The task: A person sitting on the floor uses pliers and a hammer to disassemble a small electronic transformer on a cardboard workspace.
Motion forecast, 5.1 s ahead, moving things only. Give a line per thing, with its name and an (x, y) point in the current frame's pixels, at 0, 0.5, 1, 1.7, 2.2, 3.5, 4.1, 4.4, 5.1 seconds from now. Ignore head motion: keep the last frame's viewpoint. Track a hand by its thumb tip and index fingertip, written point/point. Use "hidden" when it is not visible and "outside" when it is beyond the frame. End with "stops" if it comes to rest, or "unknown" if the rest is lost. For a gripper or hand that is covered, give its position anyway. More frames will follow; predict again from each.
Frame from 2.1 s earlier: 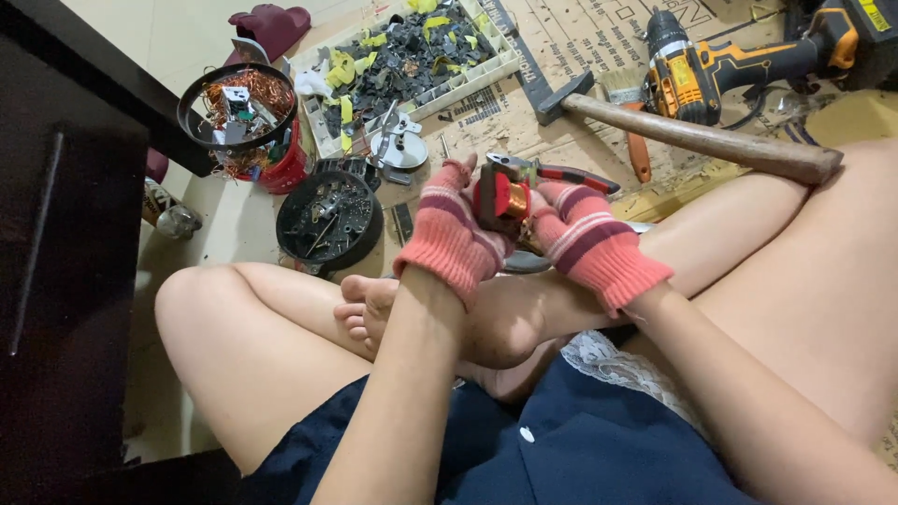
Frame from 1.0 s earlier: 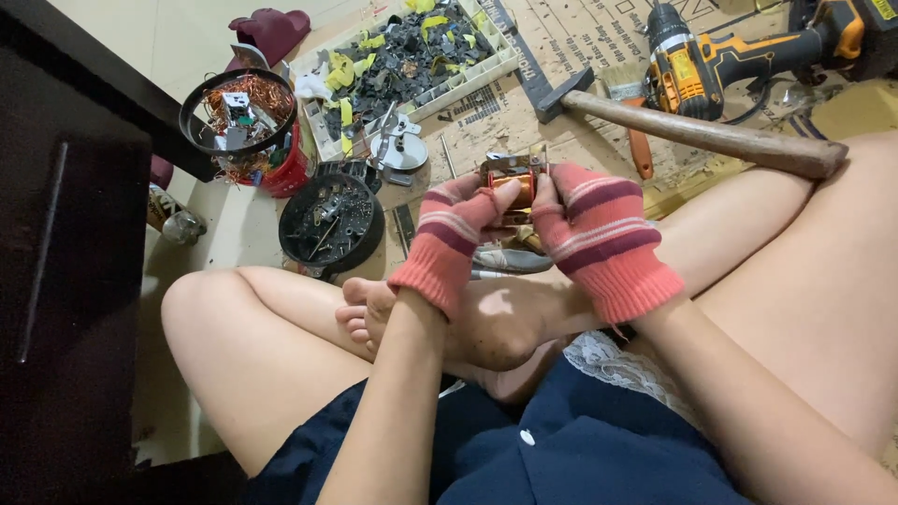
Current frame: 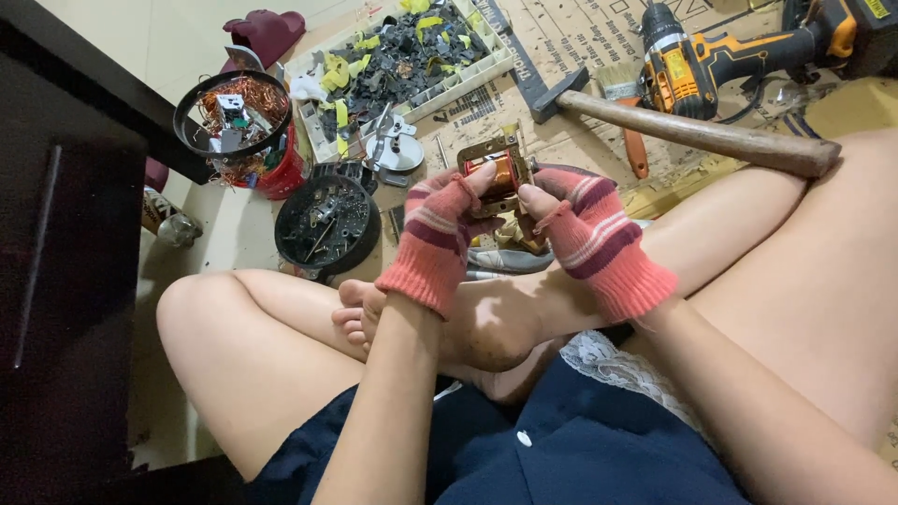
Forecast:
small transformer with copper coil: (494, 175) (519, 165) (520, 163) (501, 193) (490, 198) (476, 202) (520, 191) (518, 191) (508, 192)
left hand: (493, 160)/(493, 164) (486, 165)/(495, 165) (500, 173)/(502, 154) (479, 177)/(477, 177) (523, 215)/(486, 178) (478, 208)/(460, 172) (522, 173)/(523, 175) (514, 172)/(521, 177) (504, 196)/(505, 174)
right hand: (520, 186)/(519, 214) (529, 176)/(520, 186) (545, 170)/(531, 180) (534, 175)/(526, 201) (519, 186)/(519, 195) (495, 223)/(498, 184) (553, 195)/(536, 145) (560, 192)/(535, 143) (542, 165)/(524, 159)

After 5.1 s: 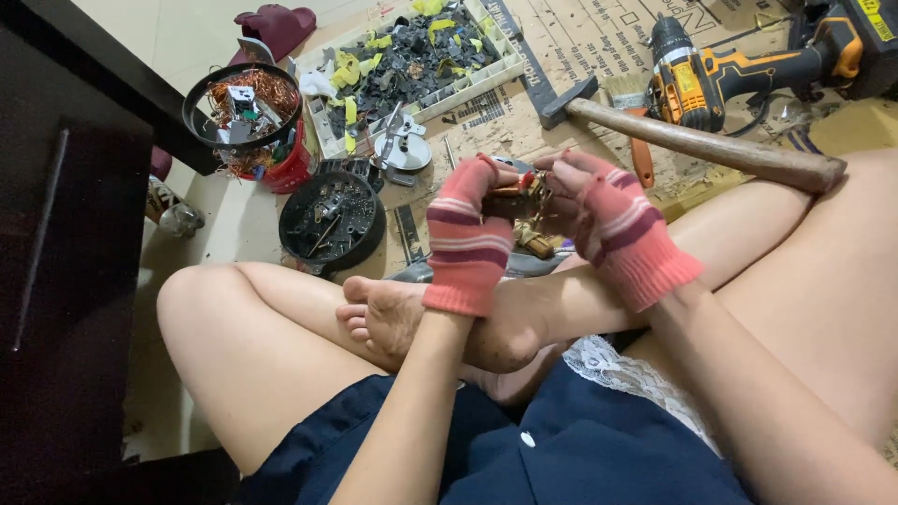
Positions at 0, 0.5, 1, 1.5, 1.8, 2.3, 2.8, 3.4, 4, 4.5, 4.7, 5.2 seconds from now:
small transformer with copper coil: (518, 195) (524, 204) (527, 191) (523, 199) (526, 197) (525, 204) (503, 227) (440, 229) (442, 230) (448, 235) (447, 237) (447, 229)
chisel tool with worn beige handle: (530, 240) (530, 240) (530, 240) (530, 240) (530, 240) (530, 240) (530, 240) (502, 229) (463, 187) (441, 156) (445, 148) (423, 133)
left hand: (514, 199)/(516, 177) (517, 199)/(526, 182) (533, 179)/(524, 166) (534, 197)/(514, 176) (515, 172)/(513, 177) (517, 188)/(515, 192) (512, 227)/(492, 199) (430, 243)/(438, 223) (449, 252)/(430, 233) (447, 254)/(438, 225) (448, 257)/(438, 228) (445, 250)/(437, 214)
right hand: (553, 169)/(534, 163) (545, 161)/(531, 176) (564, 169)/(555, 170) (557, 178)/(553, 179) (559, 169)/(549, 172) (549, 161)/(538, 170) (543, 177)/(544, 176) (527, 227)/(541, 205) (510, 211)/(521, 188) (485, 203)/(496, 187) (483, 204)/(490, 186) (469, 204)/(459, 183)

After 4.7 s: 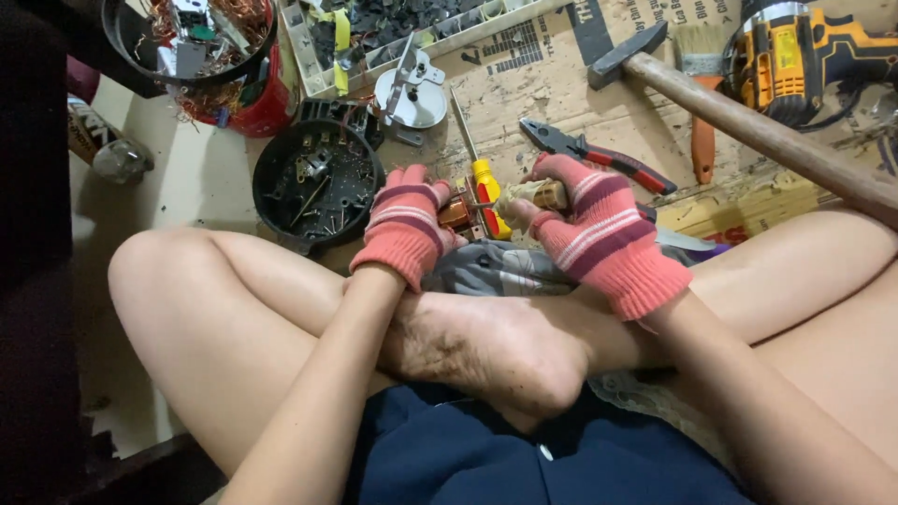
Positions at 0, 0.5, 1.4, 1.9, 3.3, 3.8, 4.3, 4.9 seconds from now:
chisel tool with worn beige handle: (523, 199) (500, 184) (466, 162) (448, 150) (480, 143) (435, 157) (439, 146) (489, 95)
left hand: (457, 239)/(446, 200) (456, 234)/(448, 186) (514, 131)/(498, 115) (489, 131)/(492, 156) (512, 136)/(504, 153) (472, 134)/(468, 139) (490, 121)/(480, 124) (538, 73)/(531, 80)
right hand: (517, 203)/(528, 178) (502, 205)/(491, 173) (455, 143)/(491, 107) (652, 141)/(716, 103) (685, 124)/(718, 101) (465, 180)/(473, 191) (465, 164)/(475, 169) (560, 145)/(541, 156)

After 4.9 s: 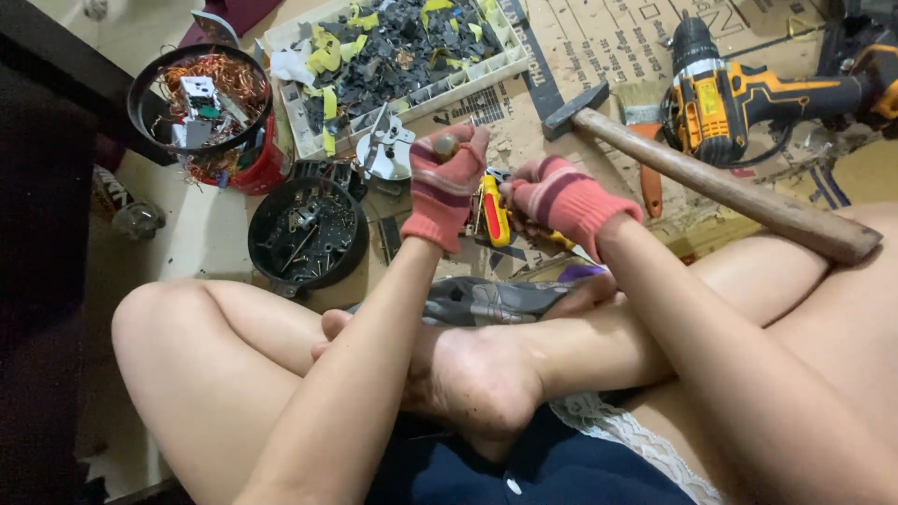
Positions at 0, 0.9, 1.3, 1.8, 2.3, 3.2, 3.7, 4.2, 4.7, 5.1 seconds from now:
wooden-handled hammer: (704, 177) (704, 177) (704, 177) (703, 178) (697, 178) (631, 184) (661, 256) (696, 239) (680, 271) (652, 240)
chisel tool with worn beige handle: (445, 149) (478, 146) (500, 159) (516, 169) (502, 160) (495, 160) (505, 162) (501, 163) (495, 168) (494, 156)
left hand: (492, 129)/(487, 135) (528, 139)/(524, 146) (537, 167)/(535, 171) (544, 172)/(543, 176) (534, 160)/(531, 164) (527, 157)/(521, 167) (535, 157)/(528, 167) (541, 149)/(518, 181) (531, 154)/(516, 185) (524, 153)/(522, 157)
right hand: (517, 188)/(502, 199) (590, 153)/(588, 156) (589, 158)/(592, 155) (616, 182)/(646, 137) (613, 179)/(642, 138) (561, 136)/(563, 136) (593, 207)/(596, 203) (627, 195)/(651, 162) (606, 197)/(631, 196) (586, 196)/(587, 82)

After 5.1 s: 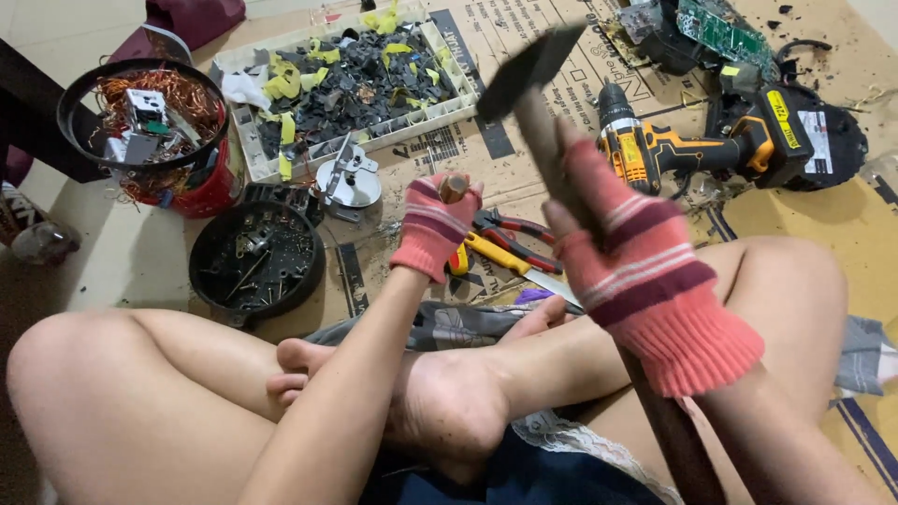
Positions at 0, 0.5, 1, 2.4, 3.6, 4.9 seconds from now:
wooden-handled hammer: (610, 260) (575, 289) (580, 191) (566, 273) (612, 303) (589, 289)
chisel tool with worn beige handle: (453, 188) (444, 196) (434, 187) (355, 185) (407, 206) (443, 193)
left hand: (481, 187)/(479, 190) (473, 189)/(470, 186) (462, 181)/(461, 189) (379, 166)/(391, 180) (451, 195)/(446, 213) (465, 195)/(444, 219)
right hand: (554, 222)/(556, 127) (521, 213)/(490, 192) (540, 204)/(534, 111) (523, 229)/(528, 165) (549, 245)/(534, 221) (534, 250)/(525, 175)

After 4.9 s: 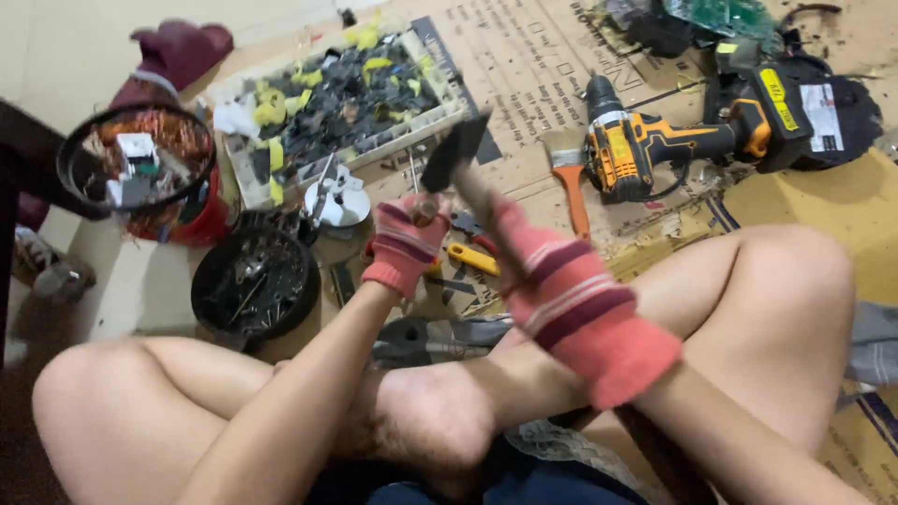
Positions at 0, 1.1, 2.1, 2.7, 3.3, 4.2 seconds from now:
small transformer with copper coil: (380, 253) (380, 253) (380, 253) (380, 253) (380, 253) (369, 228)
wooden-handled hammer: (554, 302) (536, 307) (577, 361) (574, 360) (573, 361) (440, 296)
chisel tool with worn beige handle: (424, 209) (328, 218) (350, 304) (362, 268) (355, 259) (369, 265)
left hand: (446, 208)/(428, 234) (371, 202)/(368, 205) (373, 314)/(352, 313) (381, 283)/(369, 287) (373, 275)/(346, 269) (379, 276)/(381, 283)
right hand: (505, 264)/(484, 191) (493, 250)/(494, 194) (511, 285)/(509, 252) (503, 289)/(506, 252) (502, 277)/(509, 254) (408, 244)/(402, 202)

